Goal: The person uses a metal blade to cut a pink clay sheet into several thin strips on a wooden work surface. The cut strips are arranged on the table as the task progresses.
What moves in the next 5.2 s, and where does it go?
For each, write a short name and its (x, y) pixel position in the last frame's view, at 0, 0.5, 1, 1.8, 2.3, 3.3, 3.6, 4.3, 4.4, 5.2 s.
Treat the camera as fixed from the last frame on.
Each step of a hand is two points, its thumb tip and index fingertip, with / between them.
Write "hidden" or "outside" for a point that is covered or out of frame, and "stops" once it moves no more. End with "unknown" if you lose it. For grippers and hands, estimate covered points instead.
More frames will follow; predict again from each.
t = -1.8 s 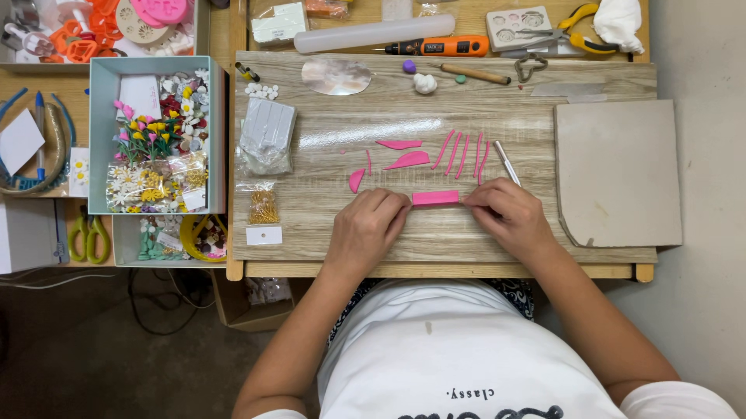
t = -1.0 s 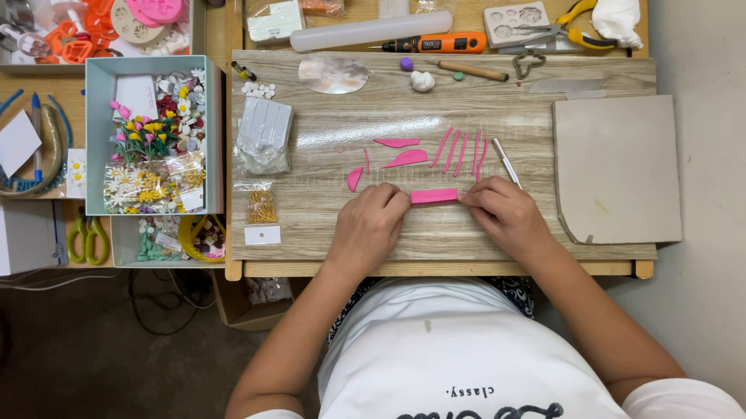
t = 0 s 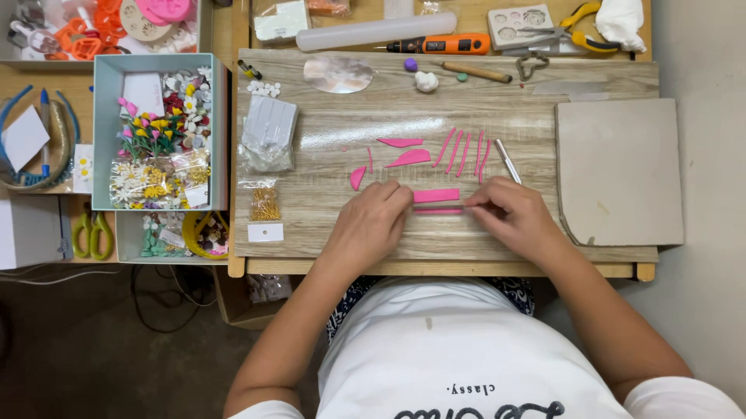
long flat metal blade: (437, 208) (449, 199) (451, 198) (410, 176) (414, 176) (439, 162) (437, 166) (431, 187) (437, 190) (439, 201)
silver craft knife: (508, 163) (508, 163) (508, 163) (508, 163) (510, 161) (514, 158) (536, 134) (559, 117) (554, 130) (554, 130)
thin pink clay strip: (438, 212) (451, 197) (454, 196) (483, 186) (480, 162) (473, 154) stops
left hand: (404, 210)/(403, 210) (421, 223)/(416, 224) (422, 222)/(418, 225) (389, 207)/(384, 212) (391, 209)/(388, 212) (411, 195)/(406, 199) (412, 197)/(408, 201) (406, 201)/(406, 201) stops
right hand: (468, 209)/(470, 205) (474, 194)/(470, 184) (474, 188)/(472, 184) (490, 186)/(490, 175) (482, 140)/(483, 131) (518, 172)/(530, 174) (535, 150)/(550, 154) (529, 140)/(538, 120) (487, 180)/(491, 158) (469, 199)/(466, 198)

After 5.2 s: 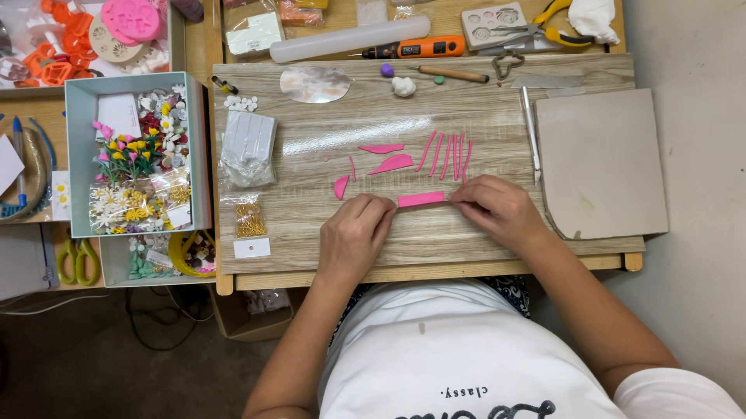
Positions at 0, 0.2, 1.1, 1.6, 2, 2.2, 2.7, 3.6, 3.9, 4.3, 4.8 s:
long flat metal blade: (422, 206) (421, 206) (421, 205) (422, 203) (423, 204) (426, 215) (442, 208) (406, 172) (406, 173) (409, 175) (419, 201)
thin pink clay strip: hidden hidden hidden hidden hidden (427, 219) (446, 204) (496, 174) (480, 177) (480, 159) (479, 154)
left hand: (390, 213)/(391, 212) (390, 212)/(391, 210) (387, 210)/(388, 214) (387, 209)/(389, 212) (387, 209)/(390, 211) (391, 222)/(389, 224) (413, 233)/(410, 237) (375, 201)/(374, 203) (371, 194)/(373, 195) (373, 196)/(375, 197) (386, 206)/(388, 204)
right hand: (453, 202)/(449, 201) (451, 202)/(450, 201) (452, 203)/(452, 203) (452, 202)/(453, 205) (454, 203)/(454, 205) (458, 210)/(456, 210) (465, 189)/(463, 181) (498, 170)/(499, 161) (488, 164)/(489, 155) (489, 136)/(486, 125) (445, 199)/(441, 194)

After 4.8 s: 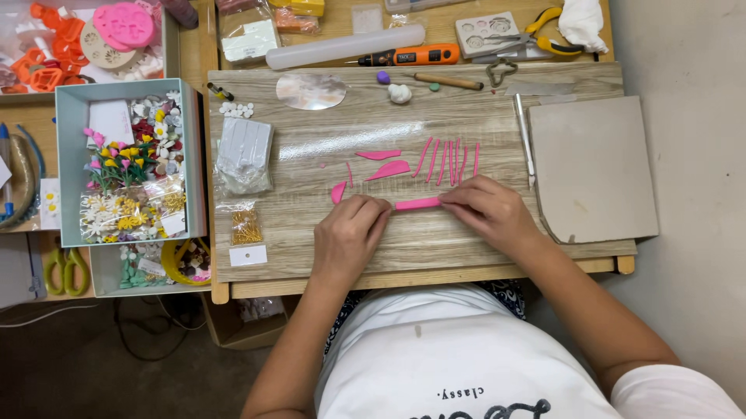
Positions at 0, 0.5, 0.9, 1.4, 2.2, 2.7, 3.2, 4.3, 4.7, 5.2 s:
long flat metal blade: (417, 207) (419, 207) (419, 207) (418, 206) (417, 206) (420, 205) (421, 214) (420, 189) (384, 181) (395, 187)
thin pink clay strip: hidden hidden hidden hidden hidden hidden (422, 218) (453, 189) (491, 193) (487, 167)
left hand: (385, 212)/(387, 210) (386, 213)/(386, 212) (386, 214)/(386, 213) (385, 213)/(387, 212) (385, 213)/(385, 217) (384, 212)/(388, 214) (386, 222)/(385, 223) (394, 223)/(391, 228) (361, 215)/(357, 221) (366, 217)/(365, 219)
right hand: (444, 205)/(439, 200) (445, 205)/(443, 204) (444, 205)/(443, 205) (444, 205)/(443, 205) (447, 204)/(444, 202) (446, 203)/(446, 205) (451, 208)/(449, 204) (467, 186)/(465, 183) (503, 184)/(504, 175) (497, 146)/(496, 137)

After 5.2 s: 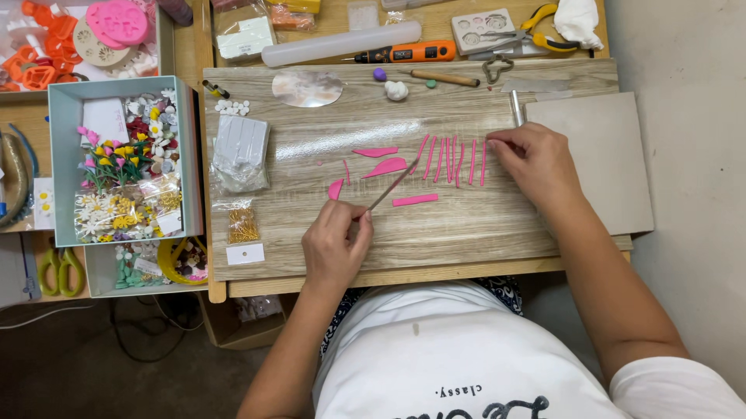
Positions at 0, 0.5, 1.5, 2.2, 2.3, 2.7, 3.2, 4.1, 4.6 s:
long flat metal blade: (393, 185) (413, 205) (414, 203) (413, 203) (414, 203) (416, 202) (425, 208) (433, 197) (401, 185)
thin pink clay strip: hidden hidden hidden hidden hidden hidden (422, 212) (439, 196) (500, 193)
left hand: (364, 216)/(363, 217) (380, 210)/(380, 210) (382, 210)/(382, 210) (381, 208)/(377, 216) (381, 209)/(378, 217) (378, 210)/(383, 213) (388, 223)/(382, 230) (404, 223)/(399, 230) (375, 216)/(371, 219)
right hand: (493, 143)/(492, 134) (446, 200)/(440, 196) (443, 199)/(440, 199) (445, 201)/(444, 204) (445, 201)/(444, 204) (444, 202)/(446, 204) (461, 199)/(459, 184) (463, 182)/(460, 179) (505, 194)/(504, 184)

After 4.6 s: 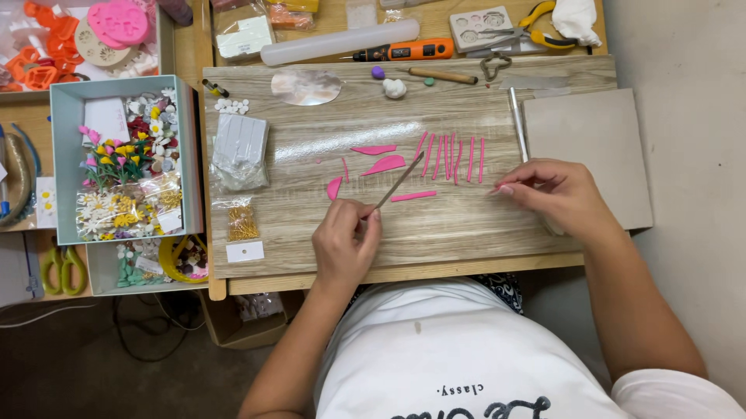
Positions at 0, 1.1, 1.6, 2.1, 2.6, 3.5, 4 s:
long flat metal blade: (399, 182) (412, 200) (413, 198) (412, 198) (412, 198) (413, 197) (417, 210)
thin pink clay strip: (498, 190) (490, 159) stops
left hand: (373, 213)/(369, 216) (380, 204)/(380, 204) (380, 205)/(380, 205) (381, 205)/(381, 205) (380, 206)/(380, 206) (377, 203)/(380, 208) (390, 229)/(383, 235)
right hand: (502, 191)/(501, 181) (441, 197)/(437, 193) (443, 195)/(438, 194) (444, 194)/(439, 195) (444, 194)/(440, 195) (445, 196)/(442, 198) (464, 197)/(462, 170)

